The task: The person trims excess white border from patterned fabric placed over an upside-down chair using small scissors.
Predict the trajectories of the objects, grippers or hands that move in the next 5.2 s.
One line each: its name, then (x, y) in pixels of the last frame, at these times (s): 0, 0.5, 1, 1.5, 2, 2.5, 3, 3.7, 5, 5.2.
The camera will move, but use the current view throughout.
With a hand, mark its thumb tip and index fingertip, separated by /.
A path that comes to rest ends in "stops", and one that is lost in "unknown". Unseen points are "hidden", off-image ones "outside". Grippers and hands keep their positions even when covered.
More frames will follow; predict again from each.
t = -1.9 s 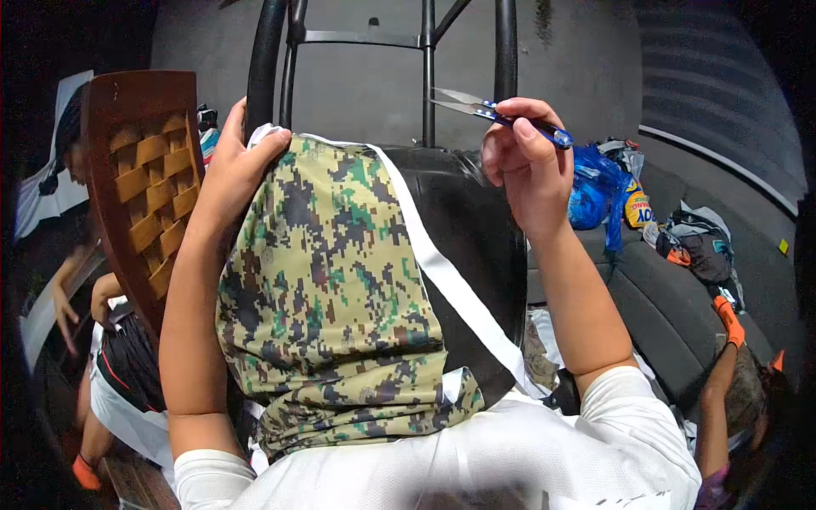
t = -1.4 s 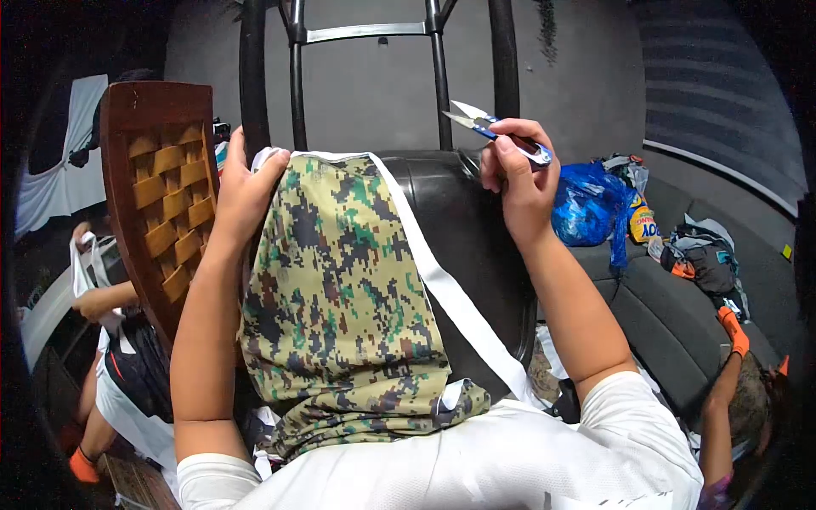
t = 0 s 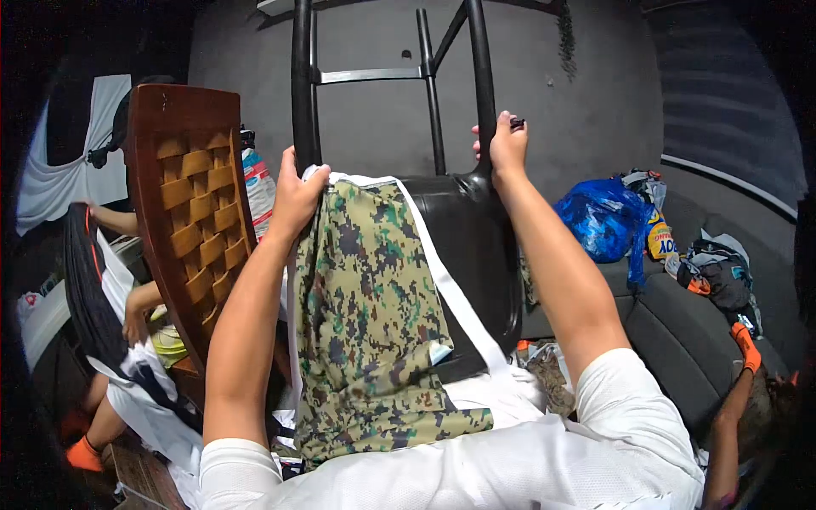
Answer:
blue-handled thread snips: (516, 124) (556, 87) (571, 73) (630, 70) (526, 185) (509, 199) (485, 176) (412, 193) (480, 200) (478, 198)
camouflage fabric with white border: (367, 312) (348, 311) (345, 329) (362, 280) (375, 268) (376, 275) (360, 247) (309, 258) (366, 258) (366, 259)
black chair with metal legs: (433, 229) (448, 249) (459, 258) (453, 224) stops
left hand: (322, 165)/(309, 147) (305, 130)/(279, 121) (283, 140)/(276, 135) (359, 329)/(393, 211) (391, 299)/(412, 188) (389, 320)/(412, 199) (370, 293)/(389, 168) (321, 306)/(340, 185) (379, 309)/(400, 177) (379, 309)/(400, 178)
right hand: (508, 113)/(496, 119) (543, 73)/(516, 87) (548, 58)/(517, 73) (667, 81)/(626, 49) (551, 184)/(535, 155) (528, 228)/(506, 185) (499, 209)/(467, 160) (433, 220)/(400, 184) (499, 219)/(470, 186) (499, 217)/(469, 184)

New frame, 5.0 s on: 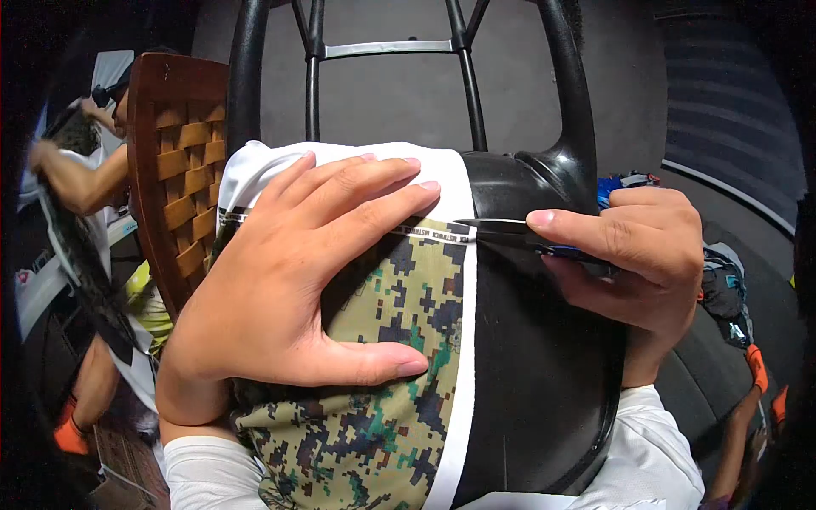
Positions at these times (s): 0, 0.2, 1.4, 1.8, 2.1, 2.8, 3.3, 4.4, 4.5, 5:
blue-handled thread snips: (533, 237) (530, 233) (529, 235) (518, 234) (514, 232) (508, 231) (504, 230) (661, 206) (715, 189) (724, 453)
camouflage fabric with white border: (380, 309) (380, 308) (379, 309) (378, 304) hidden hidden hidden (367, 367) (383, 355) (452, 405)

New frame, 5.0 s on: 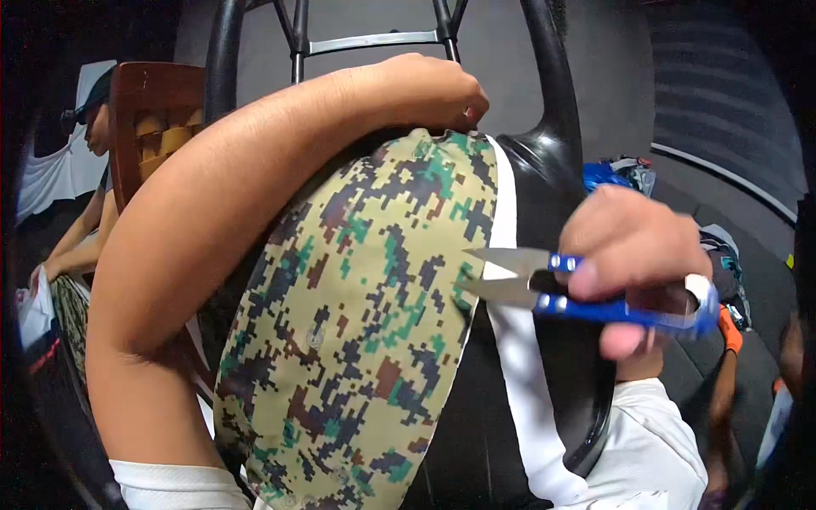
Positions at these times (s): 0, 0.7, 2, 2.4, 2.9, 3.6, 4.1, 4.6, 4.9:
blue-handled thread snips: (580, 291) (648, 310) (668, 250) (640, 113) (436, 188) (371, 221) (355, 211) (361, 234) (368, 236)
camouflage fabric with white border: (357, 312) (447, 355) (375, 271) (314, 303) (252, 290) (231, 261) (236, 251) (241, 251) (244, 251)
left hand: (468, 119)/(462, 111) (477, 416)/(510, 243) (458, 429)/(441, 390) (417, 121)/(379, 117) (310, 242)/(323, 158) (252, 350)/(275, 291) (258, 325)/(271, 273) unknown
right hand: (599, 384)/(581, 275) (654, 366)/(650, 312) (691, 316)/(675, 255) (670, 120)/(657, 83) (448, 232)/(429, 166) (332, 269)/(341, 193) (361, 249)/(334, 189) (366, 257)/(341, 209) (372, 260)/(347, 214)

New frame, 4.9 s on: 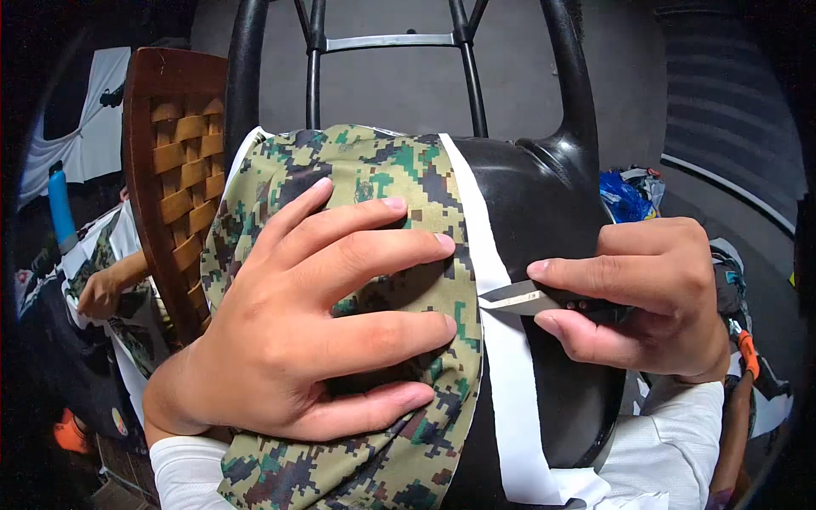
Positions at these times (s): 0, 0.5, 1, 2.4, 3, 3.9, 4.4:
blue-handled thread snips: (558, 301) (561, 298) (566, 311) (548, 234) (564, 306) (563, 311) (561, 321)
camouflage fabric with white border: (370, 300) (371, 298) (383, 312) hidden (378, 313) stops
left hand: (403, 396)/(432, 339) (401, 393)/(433, 337) (410, 395)/(452, 348) unknown
right hand: (553, 323)/(538, 274) (554, 319)/(540, 270) (563, 324)/(555, 284) (576, 239)/(568, 218) (595, 317)/(584, 300) (609, 318)/(603, 306) (519, 312)/(492, 289)

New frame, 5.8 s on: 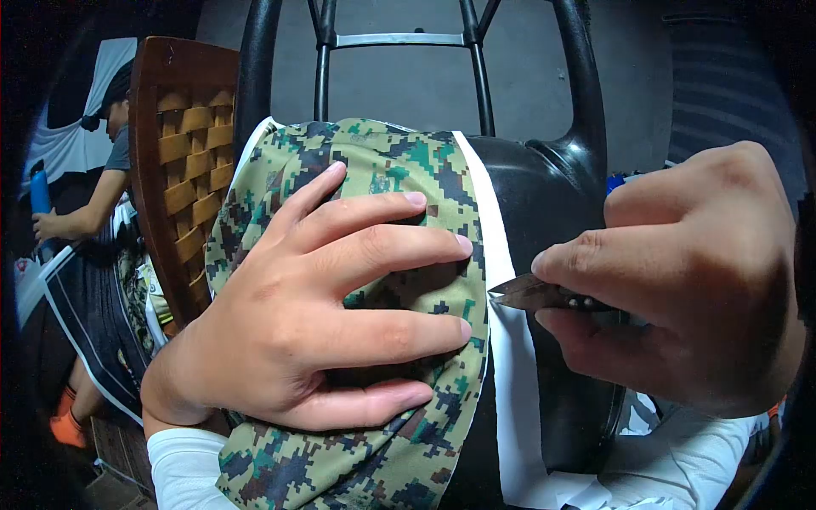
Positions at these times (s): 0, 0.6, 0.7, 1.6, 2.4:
blue-handled thread snips: (564, 296) (567, 298) (568, 295) (634, 258) (571, 233)
camouflage fabric with white border: hidden (373, 295) (374, 295) (317, 206) (330, 308)
black chair with metal legs: (518, 236) (518, 236) (518, 236) (452, 275) (451, 246)
right hand: (639, 347)/(639, 313) (638, 358)/(639, 314) (640, 361)/(639, 315) (620, 284)/(628, 210) (536, 243)/(558, 196)

